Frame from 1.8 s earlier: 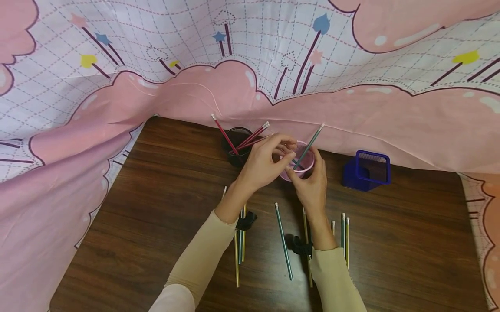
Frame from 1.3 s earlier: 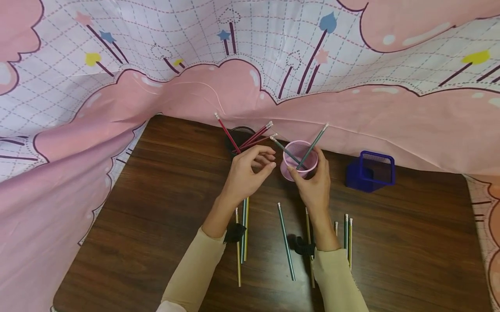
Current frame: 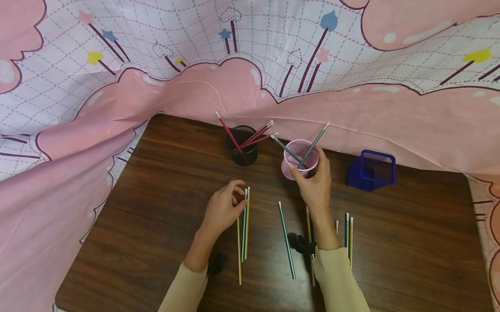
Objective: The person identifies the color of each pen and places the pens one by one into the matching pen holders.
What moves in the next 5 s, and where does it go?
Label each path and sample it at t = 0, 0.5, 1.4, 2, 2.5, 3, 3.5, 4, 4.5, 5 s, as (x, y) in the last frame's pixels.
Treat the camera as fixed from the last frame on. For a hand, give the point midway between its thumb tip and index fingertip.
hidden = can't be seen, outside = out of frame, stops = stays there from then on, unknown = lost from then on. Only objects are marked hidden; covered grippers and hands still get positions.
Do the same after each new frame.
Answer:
teal pencil with white eraser: (245, 225) (245, 225) (239, 223) (240, 223) (248, 213) (258, 191) (265, 180) (271, 169) (279, 157) (285, 146)
left hand: (250, 192) (249, 198) (248, 199) (252, 196) (259, 184) (267, 165) (272, 155) (275, 145) (281, 135) (286, 125)

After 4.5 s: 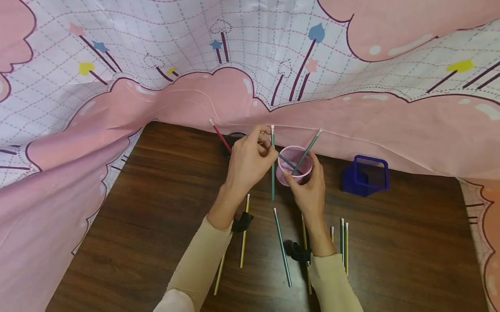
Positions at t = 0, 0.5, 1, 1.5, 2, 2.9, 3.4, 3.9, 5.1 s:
teal pencil with white eraser: (273, 163) (278, 152) (283, 140) (286, 138) (295, 150) stops
left hand: (274, 142) (279, 131) (285, 119) (286, 118) (293, 120) (287, 159) (285, 174) (282, 184) (280, 207)

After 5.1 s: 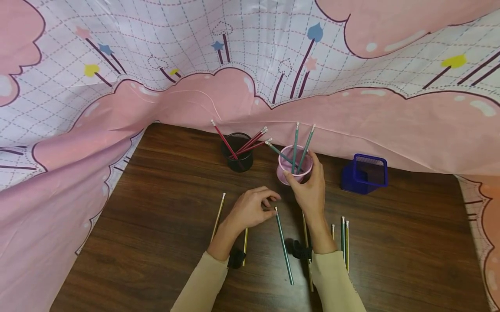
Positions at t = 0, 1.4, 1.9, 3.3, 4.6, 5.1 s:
teal pencil with white eraser: (284, 246) (288, 244) (288, 237) (270, 206) (267, 180) (265, 161)
left hand: (281, 205) (279, 221) (278, 216) (262, 190) (257, 157) (252, 141)

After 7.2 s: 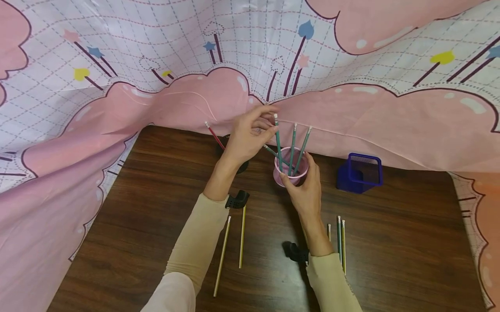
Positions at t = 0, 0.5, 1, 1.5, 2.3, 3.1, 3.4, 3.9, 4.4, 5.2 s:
left hand: (281, 120) (279, 119) (276, 140) (273, 154) (276, 169) (281, 167) (281, 163) (285, 160) (289, 159) (292, 159)
right hand: (296, 163) (296, 162) (305, 163) (307, 166) (310, 177) (312, 189) (313, 193) (311, 200) (310, 206) (311, 205)

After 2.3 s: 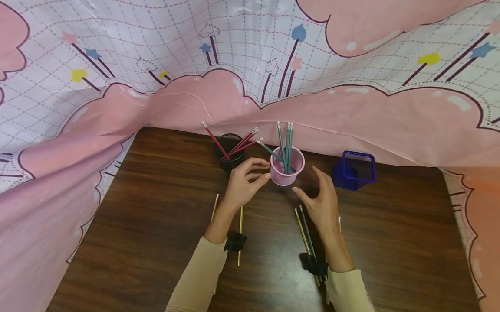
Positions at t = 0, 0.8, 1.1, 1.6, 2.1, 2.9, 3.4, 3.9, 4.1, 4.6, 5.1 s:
teal pencil with white eraser: (310, 241) (310, 241) (310, 241) (310, 241) (313, 241) (307, 240) (311, 227) (311, 216) (311, 211) (314, 193) (315, 174)
left hand: (272, 169) (276, 168) (277, 163) (281, 160) (284, 159) stops
right hand: (305, 177) (308, 189) (308, 193) (307, 200) (306, 207) (307, 206) (317, 192) (321, 182) (323, 178) (333, 160) (334, 143)

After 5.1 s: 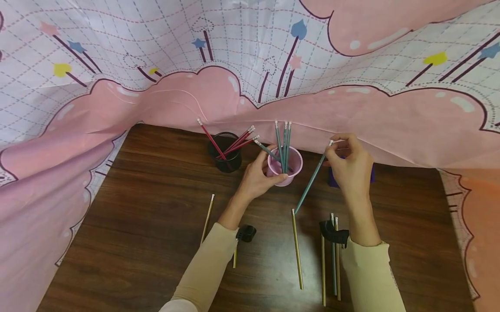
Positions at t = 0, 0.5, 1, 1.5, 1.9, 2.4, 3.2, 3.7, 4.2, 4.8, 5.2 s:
teal pencil with white eraser: (313, 177) (314, 167) (311, 149) (311, 141) (301, 141) (278, 151) stops
right hand: (333, 144) (334, 133) (333, 115) (335, 110) (322, 114) (316, 120) (329, 141) (336, 152) (342, 169) (344, 184) (347, 191)

